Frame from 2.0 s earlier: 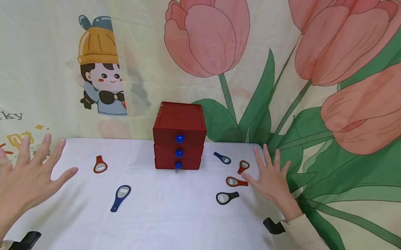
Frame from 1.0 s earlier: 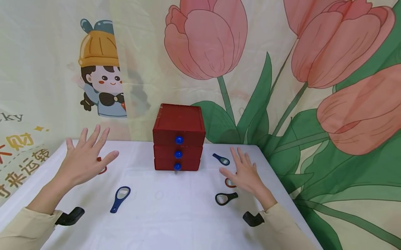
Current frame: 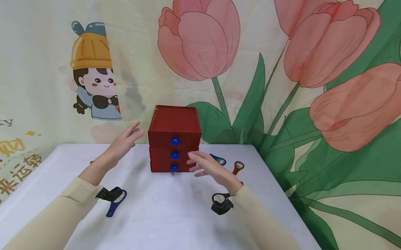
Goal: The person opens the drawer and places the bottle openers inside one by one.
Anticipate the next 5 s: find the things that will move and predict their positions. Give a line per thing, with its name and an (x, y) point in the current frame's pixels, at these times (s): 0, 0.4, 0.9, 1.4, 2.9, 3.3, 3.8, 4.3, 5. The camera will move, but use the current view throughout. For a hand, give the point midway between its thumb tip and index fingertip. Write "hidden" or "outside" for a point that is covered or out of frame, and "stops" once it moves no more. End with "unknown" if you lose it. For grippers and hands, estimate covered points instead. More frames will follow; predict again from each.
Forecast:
red top drawer with blue knob: (175, 140) (175, 140) (175, 140) (174, 139) (174, 142) (174, 144) (174, 147) (174, 150) (174, 154)
left hand: (140, 126) (144, 121) (150, 122) stops
right hand: (187, 155) (177, 148) (170, 144) (169, 143) (170, 147) (170, 150) (170, 154) (170, 160) (170, 167)

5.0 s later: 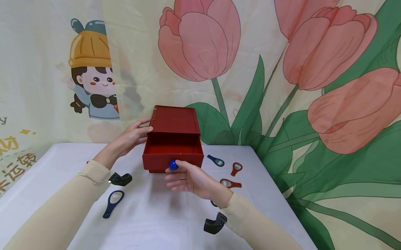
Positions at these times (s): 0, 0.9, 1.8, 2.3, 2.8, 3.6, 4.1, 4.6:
black bottle opener: hidden (221, 200) (221, 200) (221, 199) (222, 199) (220, 198) (220, 193) (225, 175)
right hand: (169, 167) (202, 177) (226, 189) (221, 195) (219, 198) (218, 200) (219, 194) (225, 177)

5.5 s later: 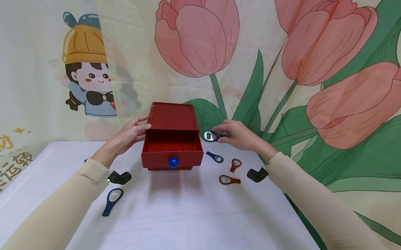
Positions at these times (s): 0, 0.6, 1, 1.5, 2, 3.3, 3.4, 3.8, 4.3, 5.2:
black bottle opener: (213, 136) (193, 133) (178, 135) (166, 140) (159, 147) (155, 152) stops
right hand: (214, 137) (194, 133) (179, 135) (166, 140) (160, 147) (186, 138) (194, 138) (211, 147) (222, 155) (228, 175)

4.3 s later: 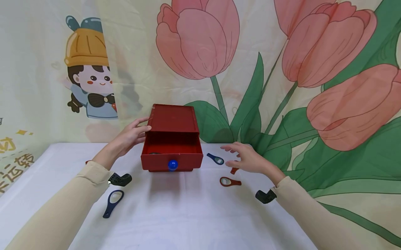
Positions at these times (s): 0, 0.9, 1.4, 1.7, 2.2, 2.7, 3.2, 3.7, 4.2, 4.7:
red bottle opener: (230, 182) (230, 182) (227, 183) (228, 183) (226, 183) (226, 183) (231, 175) (233, 160) (227, 151) (218, 142)
right hand: (222, 156) (229, 177) (228, 182) (227, 183) (227, 186) (227, 185) (232, 177) (234, 163) (229, 153) (220, 144)

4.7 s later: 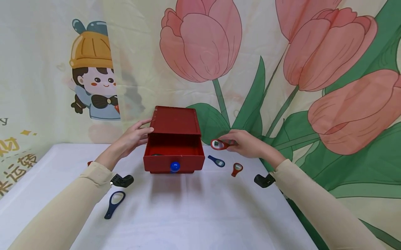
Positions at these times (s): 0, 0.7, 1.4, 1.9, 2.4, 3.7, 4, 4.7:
red bottle opener: (221, 144) (205, 140) (189, 141) (183, 145) (178, 149) (175, 153) stops
right hand: (222, 146) (207, 141) (191, 141) (185, 144) (180, 149) (206, 145) (211, 151) (201, 171)

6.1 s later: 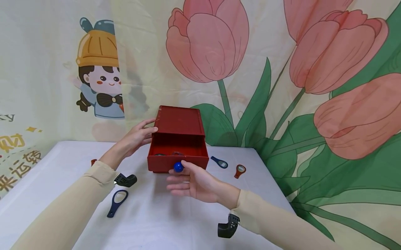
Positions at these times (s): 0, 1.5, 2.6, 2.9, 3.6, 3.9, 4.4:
red top drawer with blue knob: (178, 156) (178, 152) (178, 146) (178, 144) stops
right hand: (173, 168) (173, 160) (173, 150) (174, 148) (174, 145) stops

